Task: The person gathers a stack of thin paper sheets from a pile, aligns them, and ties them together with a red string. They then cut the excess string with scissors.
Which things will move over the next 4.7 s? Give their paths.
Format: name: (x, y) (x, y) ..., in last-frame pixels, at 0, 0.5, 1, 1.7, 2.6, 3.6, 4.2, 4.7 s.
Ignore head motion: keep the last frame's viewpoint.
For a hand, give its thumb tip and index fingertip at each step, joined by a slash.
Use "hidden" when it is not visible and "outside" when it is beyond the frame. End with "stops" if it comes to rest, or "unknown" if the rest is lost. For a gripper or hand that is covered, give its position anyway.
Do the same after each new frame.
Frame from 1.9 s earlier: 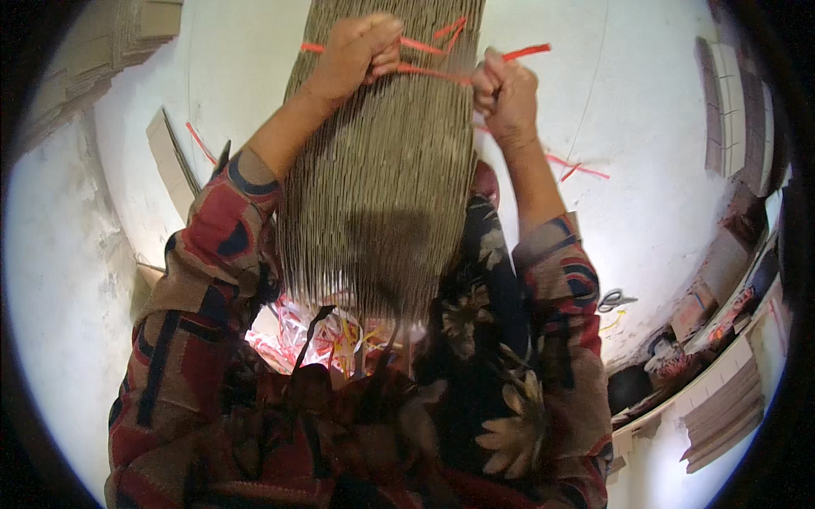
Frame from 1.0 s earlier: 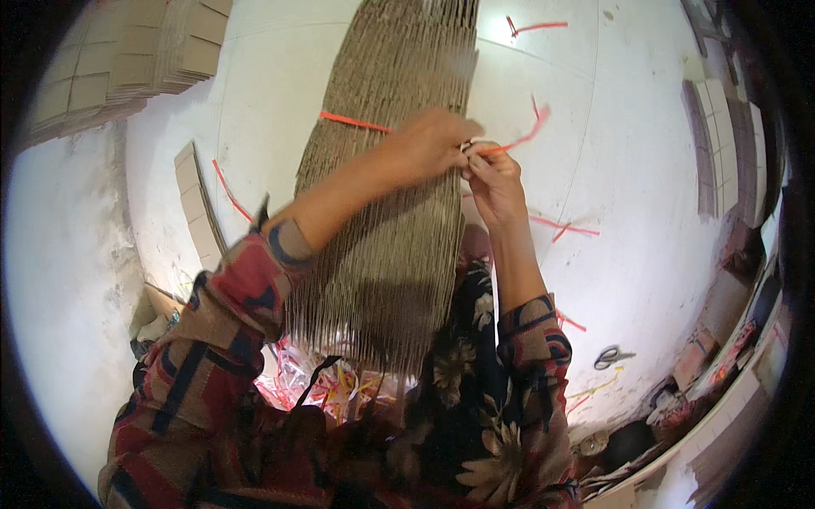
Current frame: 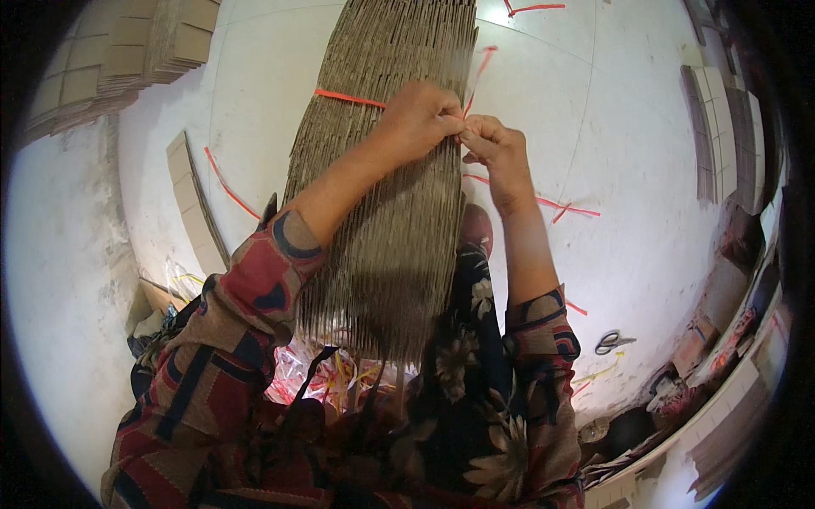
stack of brown cardboard sheets: (382, 172) (382, 172) (382, 172) (354, 157) (349, 145) (408, 111) (384, 155) (384, 155)
red plastic string: (461, 121) (457, 122) (418, 54) stops
red plastic string: (548, 204) (548, 204) (548, 204) (548, 204) (279, 142) (485, 138) (487, 150) (448, 170)
left hand: (460, 125)/(450, 121) (447, 112)/(440, 108) (350, 116)/(340, 72) (347, 236)/(316, 197) (270, 140)/(272, 143) (421, 158)/(418, 146) (458, 192)/(461, 190) (438, 190)/(440, 190)
right hand: (464, 133)/(465, 133) (478, 141)/(475, 134) (472, 178)/(485, 150) (419, 167)/(443, 113) (336, 237)/(337, 222) (321, 219)/(311, 206) (457, 220)/(460, 208) (507, 188)/(509, 183)

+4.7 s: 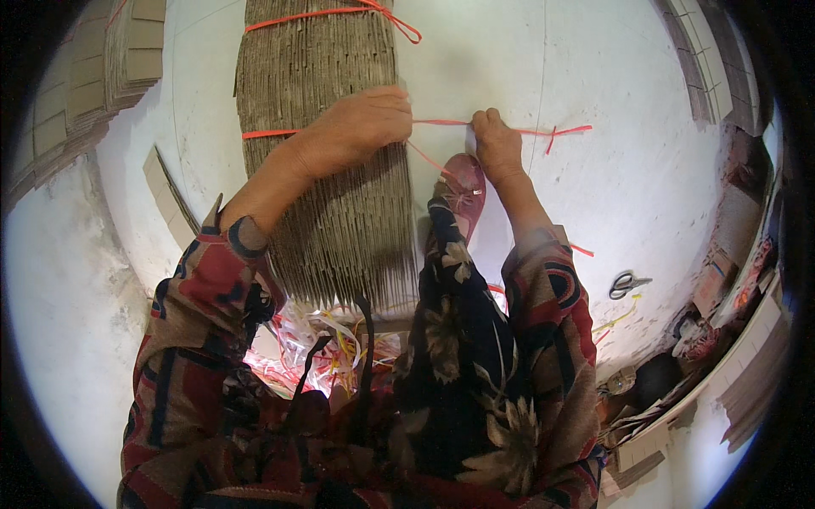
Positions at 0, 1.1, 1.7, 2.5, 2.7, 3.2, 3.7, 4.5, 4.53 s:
red plastic string: (415, 122) (363, 111) (401, 118) (385, 129) (387, 129) (386, 127) (342, 126) (427, 118) (427, 118)
left hand: (390, 137)/(391, 135) (392, 111)/(393, 97) (368, 118)/(368, 121) (352, 97)/(339, 125) (351, 105)/(338, 127) (353, 102)/(339, 127) (434, 98)/(416, 111) (414, 127)/(415, 107) (416, 125)/(415, 109)
right hand: (481, 129)/(481, 123) (415, 135)/(397, 117) (418, 124)/(429, 135) (425, 84)/(444, 106) (421, 124)/(423, 126) (442, 90)/(435, 114) (421, 96)/(418, 109) (427, 117)/(416, 113) (427, 117)/(415, 111)

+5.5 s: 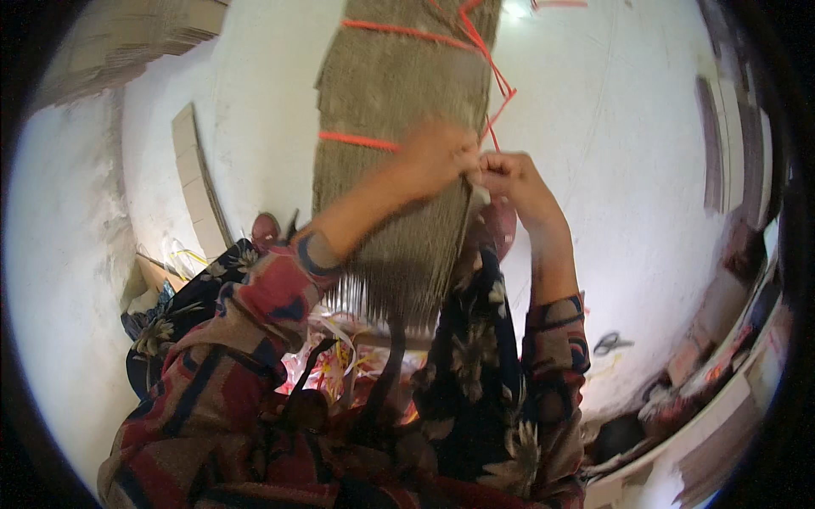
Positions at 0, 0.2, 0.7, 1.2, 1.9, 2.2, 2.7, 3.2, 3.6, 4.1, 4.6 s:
stack of brown cardboard sheets: (401, 121) (401, 121) (401, 121) (401, 121) (400, 105) (330, 60) outside stops
red plastic string: (478, 153) (480, 153) (464, 162) (466, 159) (112, 14) stops
left hand: (478, 163)/(466, 162) (481, 167)/(470, 167) (454, 160)/(453, 150) (452, 156)/(449, 148) (344, 264)/(323, 193) (303, 157)/(281, 102) (215, 215)/(208, 187) (279, 357)/(274, 342) (303, 405)/(301, 400) (280, 391)/(272, 383) (294, 358)/(288, 351)
right hand: (475, 178)/(471, 178) (482, 180)/(478, 180) (471, 194)/(475, 181) (476, 192)/(478, 187) (432, 273)/(450, 212) (407, 128)/(416, 77) (325, 166)/(334, 136) (335, 282)/(334, 279) (351, 279)/(344, 268) (248, 273)/(258, 249) (276, 314)/(275, 294)

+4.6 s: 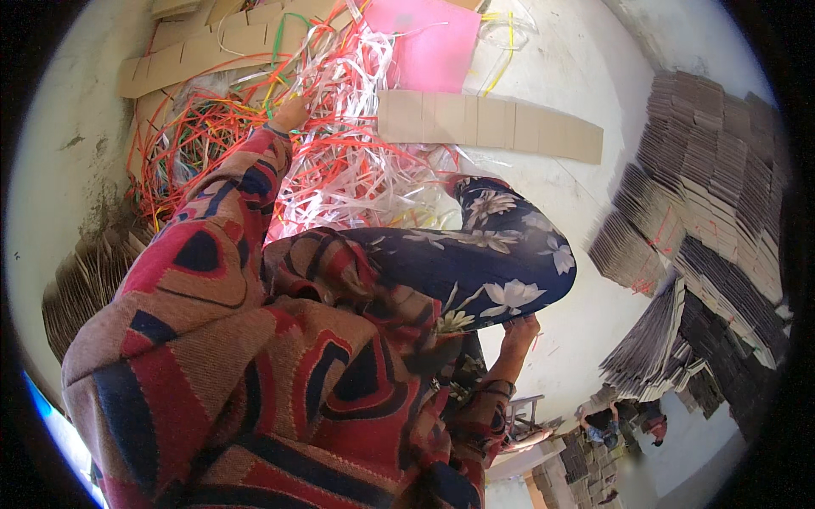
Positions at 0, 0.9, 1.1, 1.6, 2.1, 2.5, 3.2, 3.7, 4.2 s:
long red plastic string: (309, 97) (673, 306) (670, 277) (681, 235) (608, 300) (579, 343) (542, 346) (503, 322) (517, 404)
right hand: (518, 305)/(519, 294) (604, 339)/(624, 263) (634, 285)/(634, 263) (652, 387)/(653, 380) (575, 416)/(577, 413) (504, 443)/(507, 444) (520, 419)/(525, 420) (505, 423)/(510, 427) (487, 398)/(492, 404)

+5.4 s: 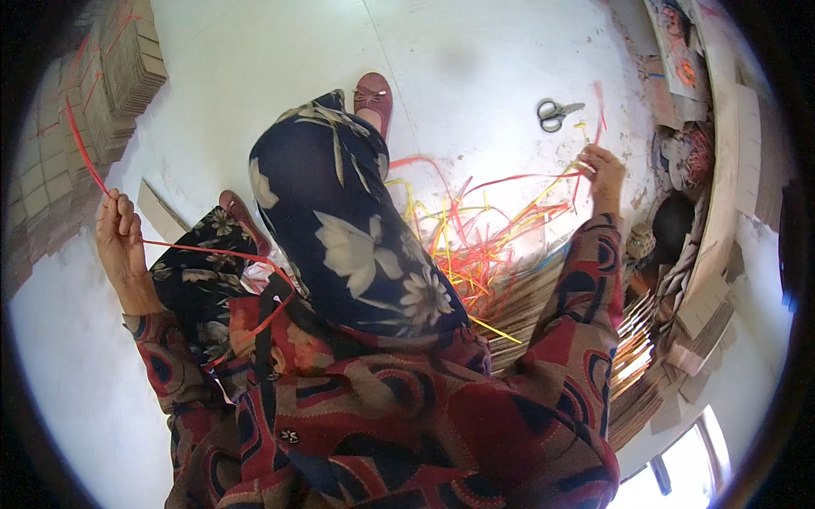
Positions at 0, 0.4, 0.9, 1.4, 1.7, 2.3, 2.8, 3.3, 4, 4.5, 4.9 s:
long red plastic string: (191, 248) (243, 289) (284, 255) (223, 318) (304, 353) (247, 277) (157, 313) (143, 331) (138, 328) (132, 333) (142, 304)
short knotted red plastic string: (593, 146) (606, 127) (334, 242) (305, 342) (239, 378) (180, 412) (172, 392) (176, 386) (176, 377) (166, 373) (172, 375)
left hand: (108, 201)/(116, 192) (200, 219)/(214, 219) (283, 270)/(300, 270) (236, 328)/(251, 334) (300, 360)/(317, 358) (260, 307)/(269, 283) (164, 326)/(166, 308) (141, 340)/(149, 326) (135, 345)/(130, 292) (129, 351)/(140, 314) (140, 315)/(146, 294)
right hand: (592, 154)/(589, 147) (660, 148)/(654, 128) (389, 227)/(383, 201) (400, 268)/(394, 256) (295, 311)/(268, 269) (212, 334)/(219, 332) (213, 340)/(230, 342) (212, 325)/(234, 336) (215, 321)/(233, 325) (205, 308)/(217, 306) (209, 316)/(224, 316)

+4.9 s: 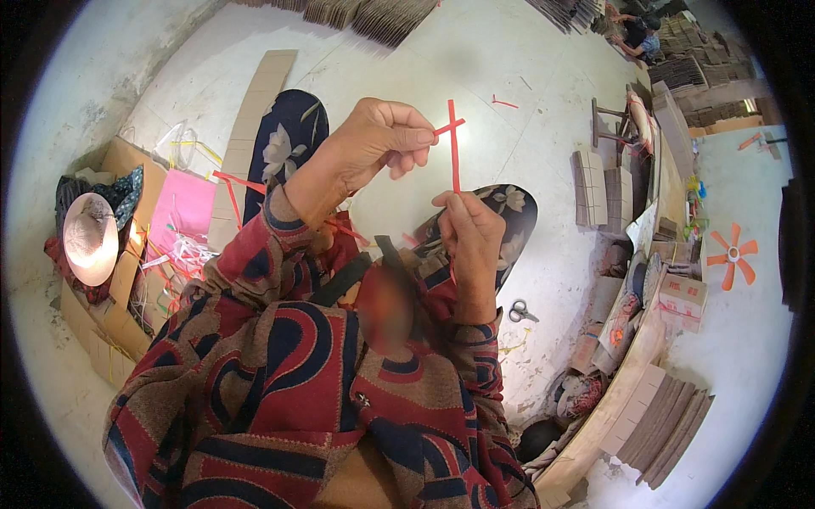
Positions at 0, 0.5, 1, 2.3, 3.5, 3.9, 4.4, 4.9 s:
long red plastic string: (436, 132) (405, 136) (446, 168) (447, 159) (439, 154) (417, 155) (427, 164) (405, 153)
short knotted red plastic string: (456, 182) (435, 183) (450, 189) (468, 167) (454, 160) (435, 149) (438, 159) (429, 170)
left hand: (430, 130)/(437, 134) (420, 121)/(426, 128) (444, 165)/(439, 171) (446, 157)/(440, 168) (436, 135)/(439, 154) (421, 144)/(424, 159) (433, 163)/(432, 170) (402, 152)/(403, 158)
right hand: (454, 197)/(438, 206) (433, 205)/(424, 211) (464, 169)/(466, 164) (487, 168)/(478, 179) (459, 146)/(453, 190) (438, 149)/(477, 191) (441, 160)/(481, 196) (452, 178)/(476, 209)

